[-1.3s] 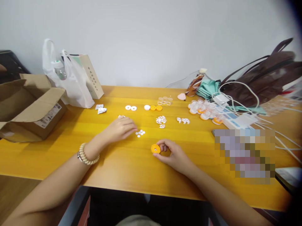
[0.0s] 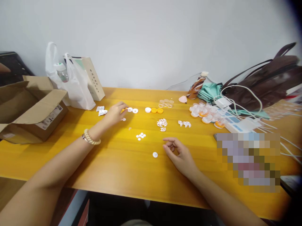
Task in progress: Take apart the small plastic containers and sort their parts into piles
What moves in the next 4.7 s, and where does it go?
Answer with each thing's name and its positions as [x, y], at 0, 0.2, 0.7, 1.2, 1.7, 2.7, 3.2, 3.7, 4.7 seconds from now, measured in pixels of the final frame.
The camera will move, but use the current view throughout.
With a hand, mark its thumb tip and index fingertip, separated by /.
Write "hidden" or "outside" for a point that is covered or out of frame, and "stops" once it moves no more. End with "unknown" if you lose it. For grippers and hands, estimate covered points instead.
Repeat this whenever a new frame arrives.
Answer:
small white disc: [155, 154] [155, 154] [149, 145] [143, 137] [137, 130] [128, 120] stops
orange container base: hidden hidden hidden hidden [166, 138] [151, 157] [151, 158] [150, 156] [149, 153]
clear plastic cap: hidden hidden hidden hidden [169, 135] [156, 152] [157, 153] [158, 150] [156, 148]
left hand: [128, 112]/[130, 112] [152, 148]/[155, 147] [155, 161]/[152, 161] [142, 137]/[142, 138] [128, 119]/[129, 120] [156, 161]/[150, 156] [155, 162]/[148, 157] [156, 159]/[148, 156] [158, 162]/[150, 155]
right hand: [165, 145]/[164, 141] [166, 144]/[167, 141] [203, 118]/[209, 111] [204, 117]/[206, 114] [170, 135]/[170, 131] [151, 153]/[157, 151] [151, 156]/[156, 154] [150, 150]/[158, 149] [154, 156]/[154, 139]

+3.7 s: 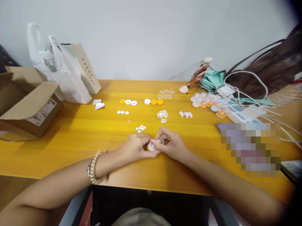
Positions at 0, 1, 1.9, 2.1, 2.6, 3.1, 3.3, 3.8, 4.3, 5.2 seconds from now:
clear plastic cap: [160, 141] [158, 140] [158, 140] [160, 143] [179, 103] [176, 96] stops
white plastic stemmed insert: hidden [154, 144] [154, 144] [154, 145] [155, 145] [156, 147] [157, 147] [155, 144] [166, 139] [161, 121]
left hand: [157, 150]/[149, 148] [159, 153]/[151, 147] [155, 152]/[151, 147] [157, 153]/[152, 149] [158, 153]/[158, 145] [157, 155]/[163, 141] [157, 155]/[163, 143] [156, 152]/[159, 143] [158, 151]/[159, 144] [160, 123]/[162, 119]
right hand: [151, 142]/[159, 141] [155, 147]/[155, 131] [156, 149]/[155, 139] [157, 149]/[156, 146] [178, 104]/[181, 100] [175, 97]/[177, 93] [176, 97]/[180, 90] [156, 151]/[158, 138] [160, 143]/[160, 145] [160, 121]/[163, 121]

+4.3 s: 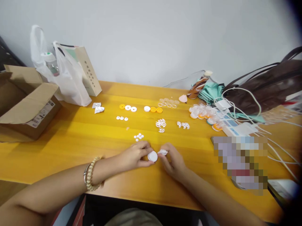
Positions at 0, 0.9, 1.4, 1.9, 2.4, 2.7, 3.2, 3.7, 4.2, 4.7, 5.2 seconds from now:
white plastic stemmed insert: [163, 152] [159, 133] [156, 135] [158, 138] [158, 138] [156, 134] [150, 125] [149, 123] [152, 126] [155, 133] [155, 134]
white lattice wheel: hidden hidden hidden hidden hidden [159, 133] [168, 125] [164, 127] [164, 125] stops
left hand: [155, 163]/[156, 155] [159, 136]/[161, 132] [151, 138]/[159, 131] [150, 140]/[158, 136] [149, 142]/[159, 137] [154, 138]/[159, 133] [152, 128]/[152, 125] [150, 124]/[152, 122] [152, 126]/[149, 126] [154, 132]/[152, 133] [154, 132]/[154, 134]
right hand: [157, 155]/[156, 157] [159, 134]/[161, 133] [158, 136]/[156, 134] [158, 139]/[152, 136] [159, 137]/[155, 139] [158, 137]/[159, 131] [167, 128]/[166, 128] [163, 127]/[161, 126] [163, 128]/[163, 126] [159, 134]/[157, 134] [159, 133]/[158, 134]

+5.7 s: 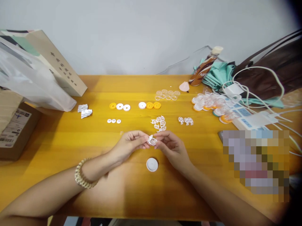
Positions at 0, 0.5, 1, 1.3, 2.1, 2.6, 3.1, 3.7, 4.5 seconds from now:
white plastic stemmed insert: [151, 140] [150, 140] [148, 138] [147, 137] [148, 137] [153, 140] [198, 121] [195, 121] [195, 121]
white lattice wheel: [153, 142] [155, 141] [154, 142] [154, 141] [157, 128] stops
left hand: [149, 138]/[150, 141] [151, 140]/[153, 138] [151, 143]/[153, 139] [150, 139]/[151, 137] [151, 140]/[154, 136] [150, 141]/[153, 139] [148, 138]/[152, 140] [155, 168]/[158, 154] [153, 167]/[154, 159]
right hand: [156, 143]/[155, 139] [153, 144]/[152, 139] [153, 145]/[153, 141] [154, 145]/[154, 144] [157, 131]/[155, 128] [156, 137]/[157, 138] [198, 117]/[197, 118] [200, 114]/[199, 115] [153, 164]/[156, 156]

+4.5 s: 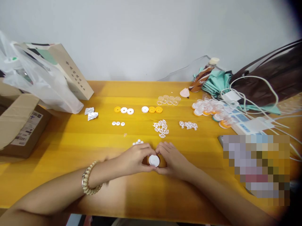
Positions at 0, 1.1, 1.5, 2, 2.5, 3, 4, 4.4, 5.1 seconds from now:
round white lid: [154, 161] [166, 109] [167, 109] [151, 101] [145, 107] [145, 108] [150, 107] stops
tiny white gear: hidden [153, 160] [153, 160] [153, 160] [153, 160] [152, 160] [154, 160] [147, 153] [137, 143]
left hand: [155, 168]/[156, 160] [167, 110]/[169, 107] [168, 111]/[168, 108] [152, 104]/[152, 96] [145, 111]/[147, 106] [145, 112]/[146, 110] [156, 162]/[156, 161] [152, 159]/[154, 159] [134, 141]/[135, 144]

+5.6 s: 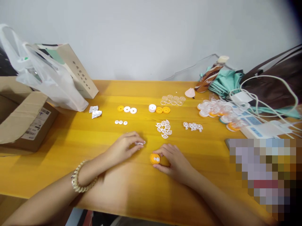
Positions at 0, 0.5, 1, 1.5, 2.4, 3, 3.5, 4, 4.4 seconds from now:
tiny white gear: [158, 159] [157, 160] [157, 159] hidden hidden hidden hidden hidden [147, 153]
left hand: [143, 146]/[146, 146] [154, 159]/[157, 158] [156, 160]/[156, 159] [157, 161]/[158, 157] [142, 152]/[146, 150] [151, 158]/[153, 158] [149, 161]/[151, 159] [151, 159]/[154, 158] [131, 135]/[130, 135]

